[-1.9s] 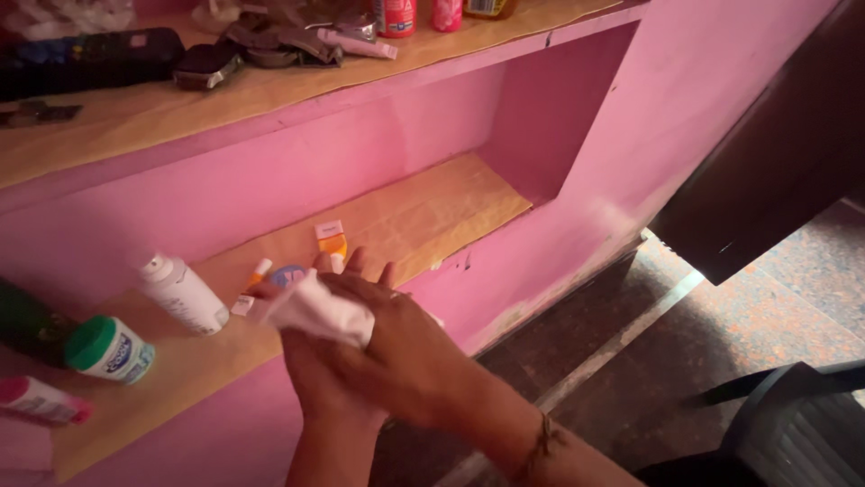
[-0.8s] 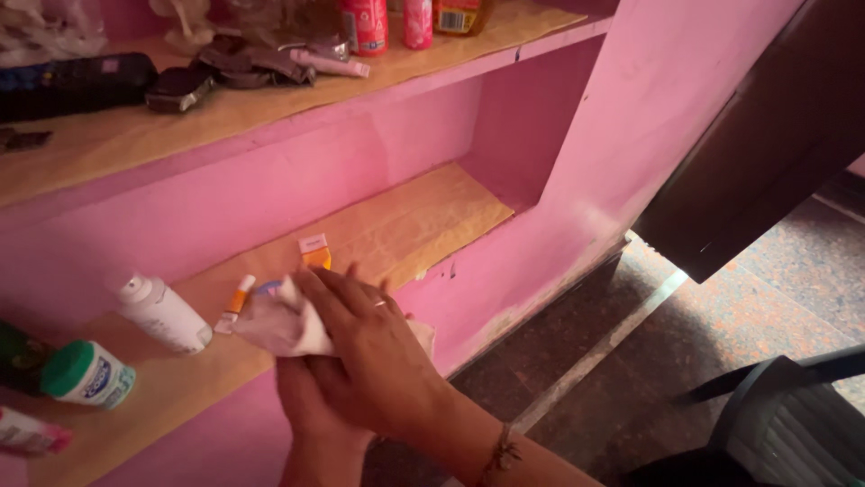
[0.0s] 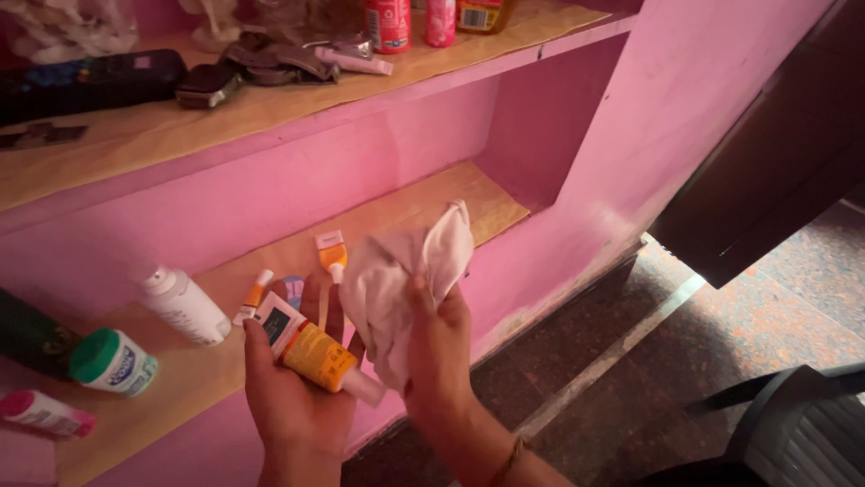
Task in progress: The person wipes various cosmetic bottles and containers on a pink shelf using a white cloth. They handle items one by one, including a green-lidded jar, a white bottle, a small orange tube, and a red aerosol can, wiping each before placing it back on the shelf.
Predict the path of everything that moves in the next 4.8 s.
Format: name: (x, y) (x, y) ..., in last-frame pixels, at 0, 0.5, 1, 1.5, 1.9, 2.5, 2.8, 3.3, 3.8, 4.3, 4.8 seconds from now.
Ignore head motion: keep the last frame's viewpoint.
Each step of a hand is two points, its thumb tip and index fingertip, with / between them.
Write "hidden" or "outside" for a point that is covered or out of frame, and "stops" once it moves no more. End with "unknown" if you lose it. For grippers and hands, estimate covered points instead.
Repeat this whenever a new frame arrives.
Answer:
white cloth: (403, 284) (294, 353) (375, 293) (387, 274) (379, 254) (377, 250) (405, 228) (421, 118) (421, 111) (445, 56) (471, 89)
yellow-orange tube with dark label: (312, 352) (322, 325) (331, 299) (332, 286) (307, 277) (309, 273) hidden hidden hidden hidden hidden
red aerosol can: (388, 24) (388, 24) (388, 24) (388, 24) (388, 24) (388, 24) (388, 24) (388, 24) (388, 24) outside outside
round blue tin: (292, 288) (292, 288) (292, 288) (292, 288) (270, 294) (259, 287) stops
slim orange tube with white cap: (254, 296) (254, 296) (254, 296) (254, 296) (254, 303) (229, 297) stops
left hand: (249, 326)/(285, 289) (299, 320)/(309, 292) (321, 292)/(320, 278) (324, 268)/(337, 267) (320, 289)/(308, 272) (325, 269)/(322, 252) (356, 252)/(363, 223) (348, 28)/outside outside outside outside
right hand: (398, 286)/(384, 282) (334, 362)/(329, 312) (353, 343)/(364, 297) (370, 294)/(366, 290) (365, 276)/(362, 272) (365, 274)/(359, 262) (388, 258)/(373, 235) (398, 143)/(389, 121) (403, 150)/(392, 118) (420, 88)/(419, 57) (456, 92)/(446, 75)

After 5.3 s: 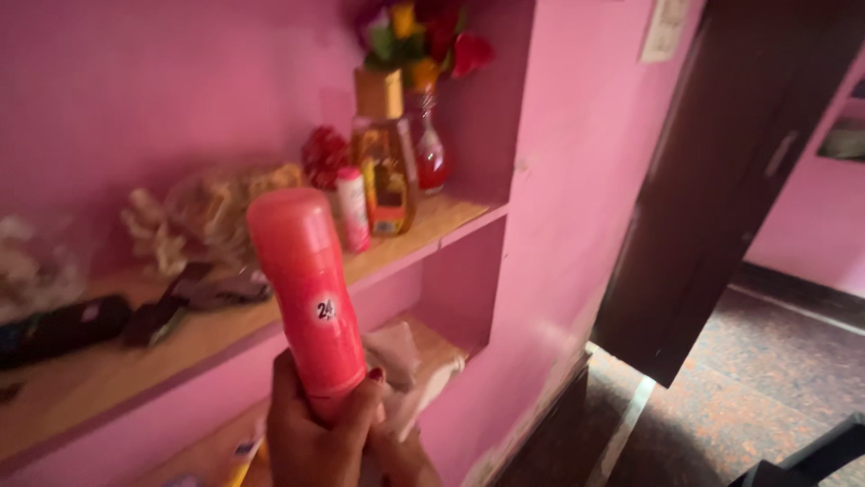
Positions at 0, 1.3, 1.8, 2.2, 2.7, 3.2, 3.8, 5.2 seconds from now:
white cloth: (409, 379) outside outside (412, 438) (369, 478) (387, 483) outside (369, 475)
red aerosol can: (314, 308) (369, 451) (311, 433) (329, 411) (339, 375) (351, 367) outside outside
left hand: (375, 384)/(336, 357) outside/(373, 475) outside/(351, 470) outside outside/(363, 481) outside outside outside
right hand: (395, 395)/(366, 373) outside outside outside outside outside (397, 470)/(316, 465) outside

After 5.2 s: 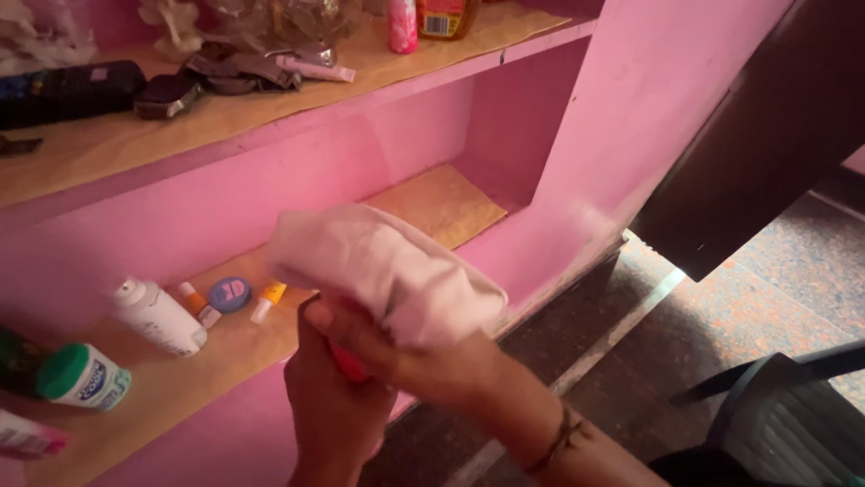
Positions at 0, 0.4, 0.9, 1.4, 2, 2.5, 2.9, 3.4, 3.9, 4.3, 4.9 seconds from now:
white cloth: (389, 271) (369, 303) (352, 313) (374, 348) (414, 279) (374, 294) (382, 288) (388, 322) (397, 310) (407, 309) (379, 381)
red aerosol can: (349, 360) (363, 405) (356, 429) (331, 244) (328, 294) (295, 291) (320, 315) (272, 230) (293, 261) (301, 241) (318, 274)
left hand: (390, 338)/(348, 309) (397, 339)/(349, 294) (317, 321)/(299, 284) (299, 314)/(322, 278) (317, 313)/(315, 245) (264, 254)/(263, 210) (317, 265)/(326, 232) (322, 217)/(311, 210) (330, 228)/(306, 214) (342, 206)/(306, 188) (370, 293)/(357, 275)
right hand: (323, 349)/(314, 305) (324, 342)/(316, 306) (327, 376)/(317, 361) (341, 365)/(324, 357) (357, 355)/(338, 352) (303, 300)/(287, 298) (320, 334)/(298, 311) (291, 314)/(309, 259) (308, 362)/(316, 298) (322, 343)/(332, 283) (371, 316)/(342, 343)

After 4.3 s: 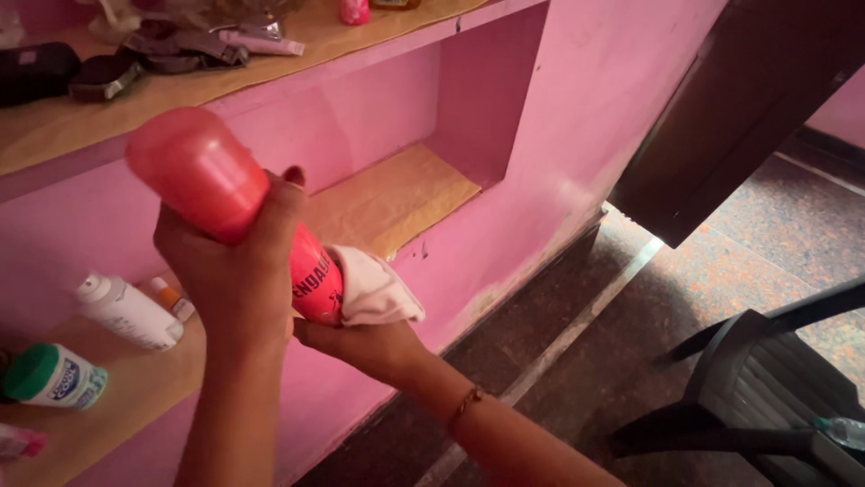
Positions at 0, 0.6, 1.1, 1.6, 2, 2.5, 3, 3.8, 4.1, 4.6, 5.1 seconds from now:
white cloth: (373, 289) (352, 364) (346, 311) (331, 289) (270, 209) (302, 263) (353, 294) (299, 225) (317, 259) (349, 289) (382, 327)
red aerosol can: (250, 223) (249, 260) (200, 240) (201, 224) (222, 252) (182, 253) (315, 265) (315, 323) (261, 228) (282, 235) (296, 216)
left hand: (290, 186)/(251, 170) (327, 272)/(314, 256) (267, 227)/(240, 231) (216, 224)/(221, 208) (240, 235)/(261, 215) (251, 246)/(212, 228) (287, 250)/(300, 243) (291, 273)/(308, 246) (228, 253)/(233, 206) (337, 236)/(317, 202) (371, 248)/(332, 215)
right hand: (288, 328)/(295, 268) (340, 300)/(312, 328) (340, 343)/(307, 357) (295, 333)/(288, 287) (267, 254)/(240, 226) (321, 306)/(308, 316) (355, 237)/(311, 223) (249, 190)/(251, 168) (277, 279)/(310, 190) (308, 321)/(319, 238) (375, 267)/(347, 288)

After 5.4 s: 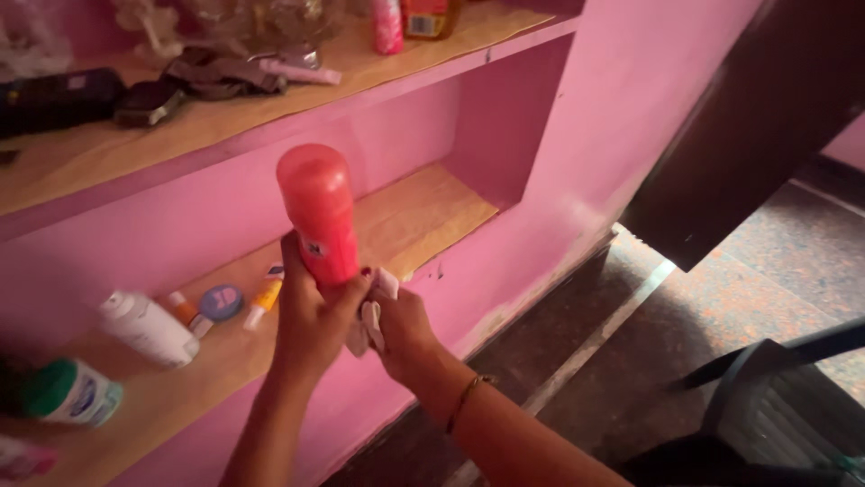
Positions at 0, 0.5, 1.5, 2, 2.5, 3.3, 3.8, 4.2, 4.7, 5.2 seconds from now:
white cloth: (372, 314) (309, 285) (289, 310) (308, 300) (356, 175) (359, 83) (386, 77) (408, 66) (390, 133) (394, 356)
red aerosol can: (324, 230) (254, 223) (233, 252) (248, 239) stops
small white and pink talc bottle: (387, 26) (387, 26) (387, 26) (387, 26) (387, 26) (387, 26) (387, 26) outside (335, 32) (318, 314)
left hand: (361, 275)/(321, 233) (295, 256)/(259, 234) (271, 279)/(242, 268) (281, 280)/(199, 259) (338, 114)/(263, 55) outside outside outside (379, 37)/outside (374, 312)/(344, 279)
right hand: (364, 284)/(350, 282) (300, 265)/(290, 254) (277, 304)/(265, 278) (300, 285)/(294, 258) (328, 128)/(326, 107) (351, 64)/(348, 16) (378, 60)/(376, 22) (399, 47)/(401, 11) (408, 80)/(381, 90) (385, 325)/(366, 325)

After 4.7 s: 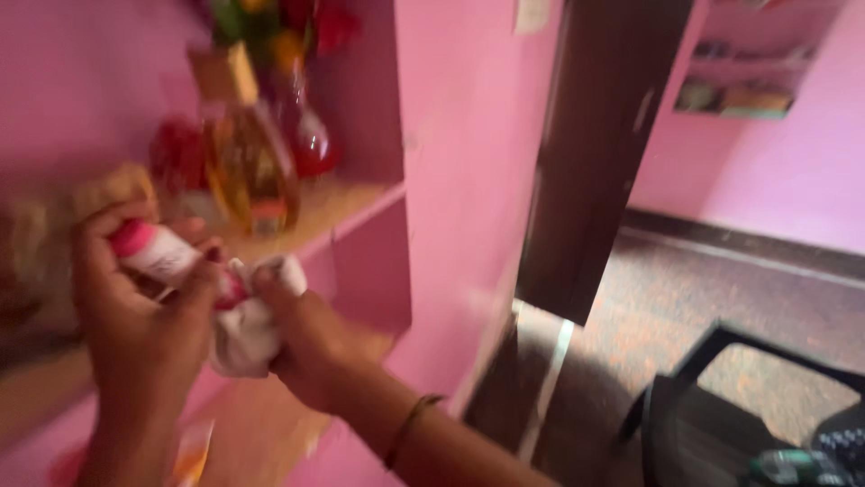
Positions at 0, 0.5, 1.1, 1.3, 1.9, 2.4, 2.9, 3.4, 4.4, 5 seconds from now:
white cloth: (251, 327) outside outside outside (247, 479) outside outside outside outside outside
small white and pink talc bottle: (176, 261) outside outside outside outside outside outside outside hidden outside
left hand: (216, 269)/(153, 217) outside outside outside outside outside outside outside outside outside
right hand: (259, 280)/(236, 289) outside outside outside outside/(223, 484) outside outside outside outside/(195, 472) outside

